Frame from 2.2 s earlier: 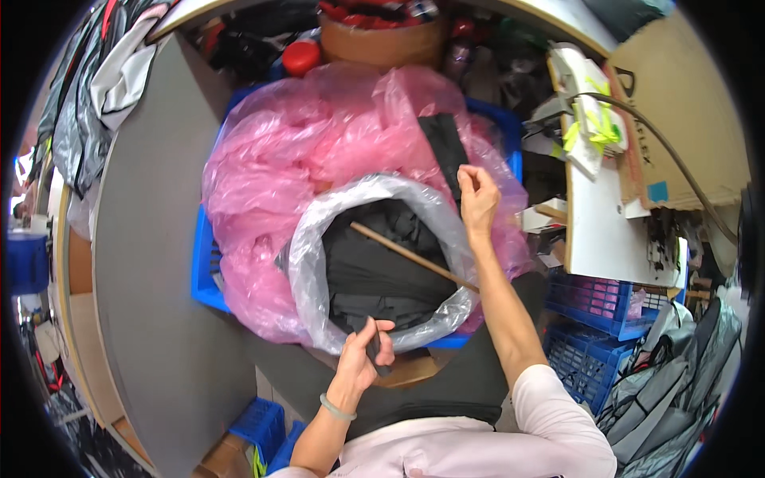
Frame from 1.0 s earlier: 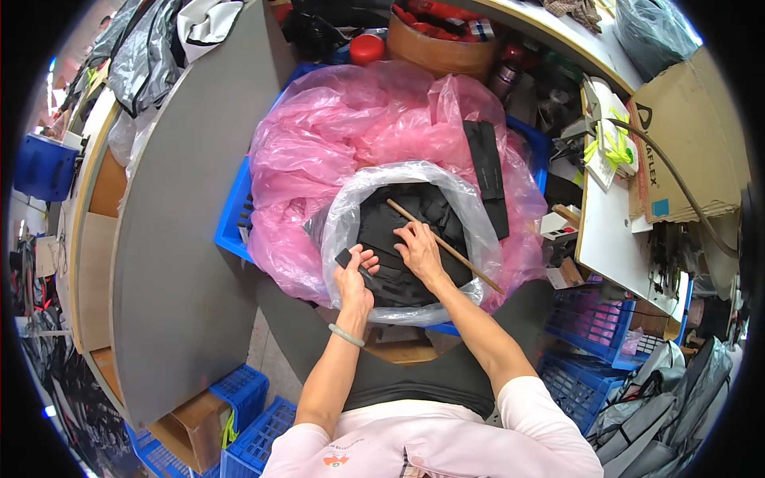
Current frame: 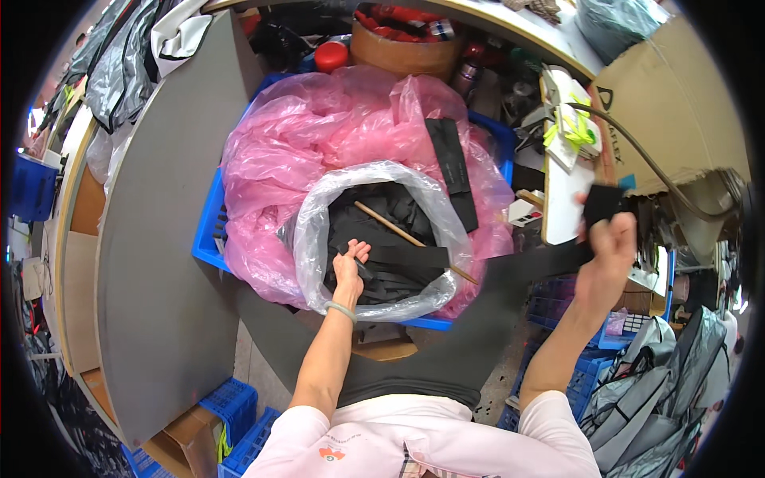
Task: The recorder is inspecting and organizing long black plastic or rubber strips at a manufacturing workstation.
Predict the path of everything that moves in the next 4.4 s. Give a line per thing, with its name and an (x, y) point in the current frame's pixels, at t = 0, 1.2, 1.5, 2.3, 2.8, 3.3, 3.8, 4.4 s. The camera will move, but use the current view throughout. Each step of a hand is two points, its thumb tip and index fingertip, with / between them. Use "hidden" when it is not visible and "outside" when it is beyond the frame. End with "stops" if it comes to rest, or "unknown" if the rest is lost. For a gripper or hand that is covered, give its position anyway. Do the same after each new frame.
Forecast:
short black fabric sleeve: (356, 263) (344, 285) (338, 285) (335, 288) (337, 285) (333, 290) (357, 287) (366, 278)
long black strap: (562, 255) (397, 322) (396, 323) (395, 330) (395, 343) (399, 353) (389, 338) (386, 304)
left hand: (352, 244)/(357, 240) (356, 270)/(348, 266) (345, 271)/(336, 265) (353, 277)/(334, 266) (364, 280)/(346, 269) (357, 283)/(339, 276) (384, 286)/(368, 263) (390, 276)/(383, 258)
right hand: (588, 228)/(593, 221) (403, 327)/(408, 321) (399, 329)/(401, 319) (394, 324)/(401, 324) (391, 336)/(395, 331) (397, 332)/(400, 327) (384, 330)/(378, 315) (386, 330)/(384, 309)

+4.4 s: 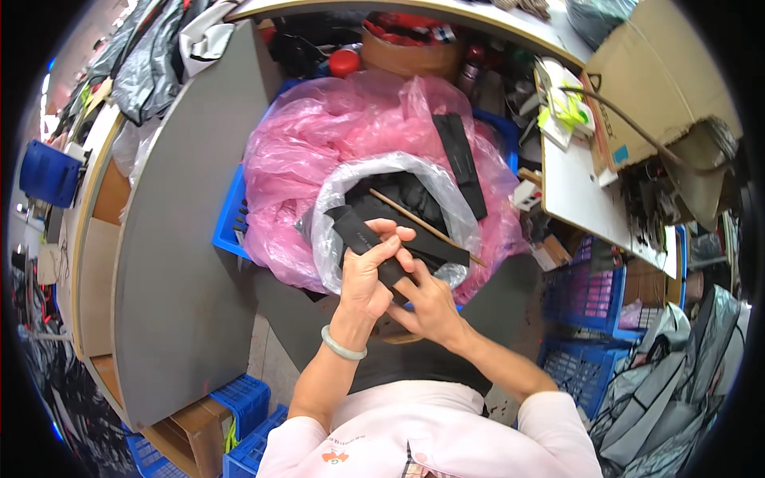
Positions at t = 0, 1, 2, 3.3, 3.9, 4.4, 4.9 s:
short black fabric sleeve: (375, 253) (429, 264) (470, 157) (460, 162) stops
long black strap: (394, 281) (428, 271) (469, 161) (462, 167) stops
short black fabric sleeve: hidden hidden hidden (376, 252) (427, 264) (447, 265) (422, 282)
left hand: (396, 243)/(390, 227) (446, 299)/(459, 304) (424, 272)/(428, 273) (376, 257)/(380, 256) (398, 252)/(403, 247) (448, 258)/(451, 244) (420, 279)/(422, 270)
right hand: (394, 303)/(392, 280) (430, 223)/(432, 235) (470, 144)/(477, 145) (408, 272)/(405, 253) (448, 257)/(450, 247) (459, 257)/(462, 258) (424, 276)/(421, 276)

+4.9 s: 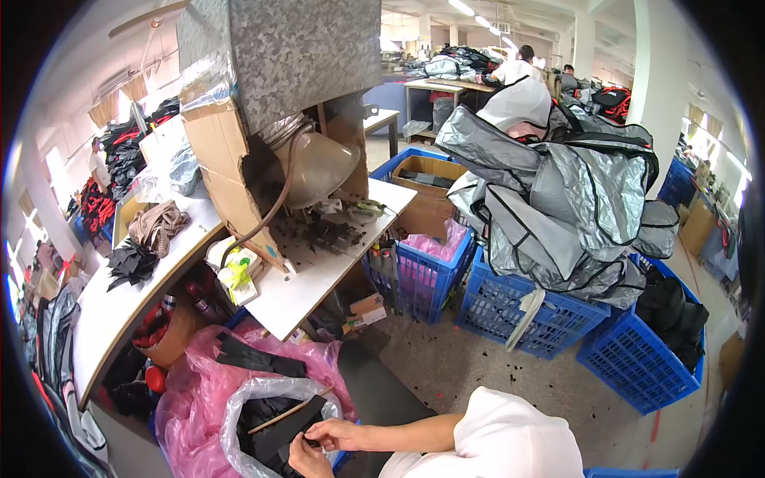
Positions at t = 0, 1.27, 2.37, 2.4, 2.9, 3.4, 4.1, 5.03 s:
short black fabric sleeve: (311, 440) (260, 436) (251, 441) (252, 440) (254, 447) (269, 449) (262, 439) (263, 433)
left hand: (305, 440)/(301, 436) (258, 443)/(259, 439) (248, 444)/(257, 449) (247, 444)/(256, 449) (251, 450)/(253, 446) (259, 448)/(263, 451) (262, 439)/(267, 447) (269, 449)/(253, 433)
right hand: (306, 436)/(306, 438) (263, 426)/(261, 414) (257, 439)/(242, 426) (255, 437)/(242, 423) (262, 441)/(251, 434) (264, 437)/(264, 431) (259, 428)/(257, 423) (266, 416)/(260, 409)

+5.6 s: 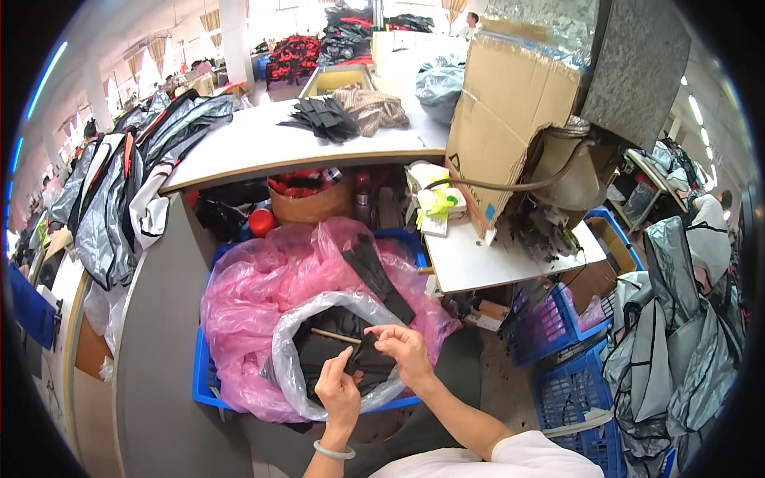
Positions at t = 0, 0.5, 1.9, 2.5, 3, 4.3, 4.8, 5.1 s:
wooden stick: (349, 341) (349, 341) (349, 341) (349, 341) (349, 341) (360, 384) (335, 401) (298, 355)
short black fabric sleeve: (362, 355) (338, 356) (340, 386) (347, 394) (337, 399) (286, 373) (268, 371) (311, 374)
left hand: (343, 371)/(350, 350) (313, 350)/(317, 336) (328, 359)/(339, 377) (331, 367)/(350, 374) (315, 370)/(324, 390) (265, 358)/(284, 370) (255, 360)/(285, 376) (319, 363)/(332, 379)
right hand: (378, 345)/(377, 342) (351, 368)/(352, 373) (351, 394)/(358, 403) (361, 405)/(349, 397) (364, 419)/(354, 411) (400, 392)/(389, 378) (364, 414)/(352, 408) (347, 392)/(347, 390)

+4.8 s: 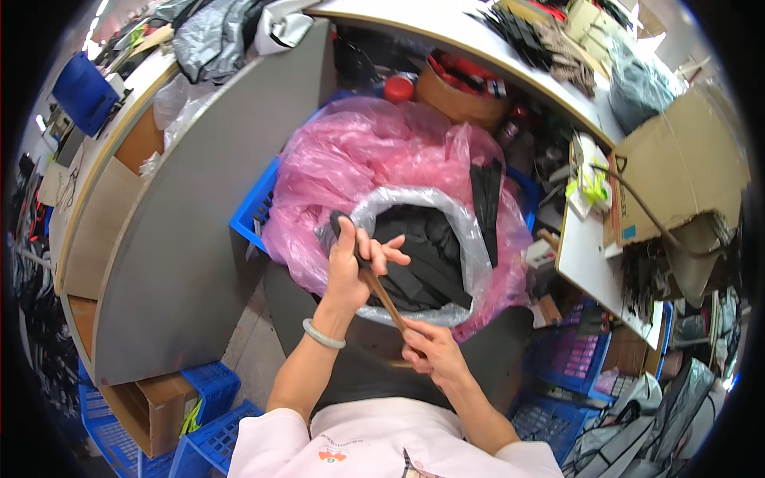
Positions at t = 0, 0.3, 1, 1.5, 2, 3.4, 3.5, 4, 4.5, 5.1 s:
wooden stick: (387, 304) (382, 236) (388, 283) (404, 291) (435, 250) stops
short black fabric sleeve: (348, 239) (391, 267) (331, 229) (321, 237) (381, 277) (385, 290) (371, 286) (384, 287) (400, 311) (359, 276)
left hand: (341, 220)/(364, 255) (408, 260)/(410, 284) (366, 243)/(370, 266) (342, 233)/(366, 236) (396, 297)/(408, 298) (394, 275)/(412, 284) (383, 271)/(400, 279) (399, 274)/(414, 284) (413, 303)/(419, 309) (374, 263)/(373, 259)
right hand: (411, 336)/(401, 321) (414, 306)/(414, 303) (410, 319)/(408, 317) (435, 323)/(434, 320) (436, 260)/(441, 239) (427, 302)/(423, 303) (446, 278)/(442, 278) (435, 255)/(433, 254) (394, 286)/(393, 284) (400, 253)/(404, 249)

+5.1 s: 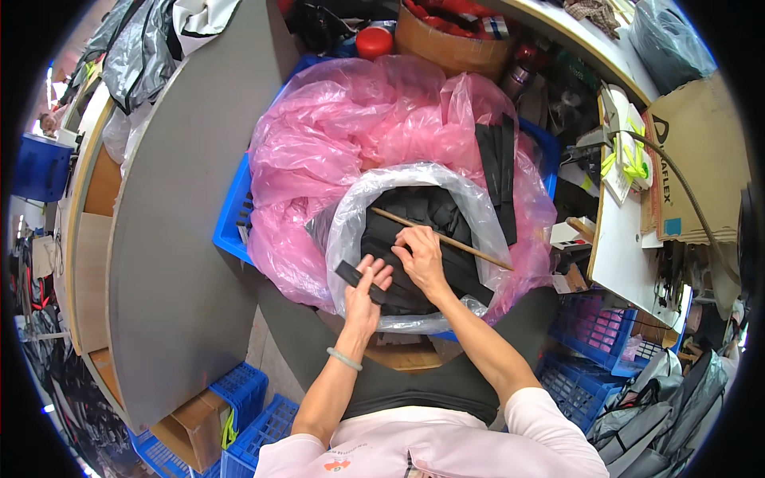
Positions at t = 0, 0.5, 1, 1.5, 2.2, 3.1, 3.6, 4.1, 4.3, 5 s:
short black fabric sleeve: (360, 282) (402, 276) (420, 272) (433, 278) (466, 309) (420, 276) (457, 319) (484, 354) (477, 373) (489, 388)
long black strap: hidden (443, 284) (512, 290) (559, 337) (515, 371) (445, 320) (462, 337) (487, 376) (491, 385) (495, 386)
left hand: (373, 267)/(374, 257) (409, 261)/(412, 256) (445, 249)/(450, 249) (431, 252)/(440, 261) (460, 269)/(473, 287) (442, 257)/(446, 254) (479, 296)/(484, 278) (495, 359)/(506, 343) (492, 382)/(500, 372) (495, 402)/(492, 398)
right hand: (403, 250)/(407, 246) (428, 290)/(441, 275) (503, 281)/(501, 279) (556, 322)/(560, 316) (488, 342)/(494, 340) (430, 320)/(430, 293) (440, 340)/(448, 324) (473, 385)/(506, 352) (475, 384)/(494, 368) (517, 391)/(521, 389)

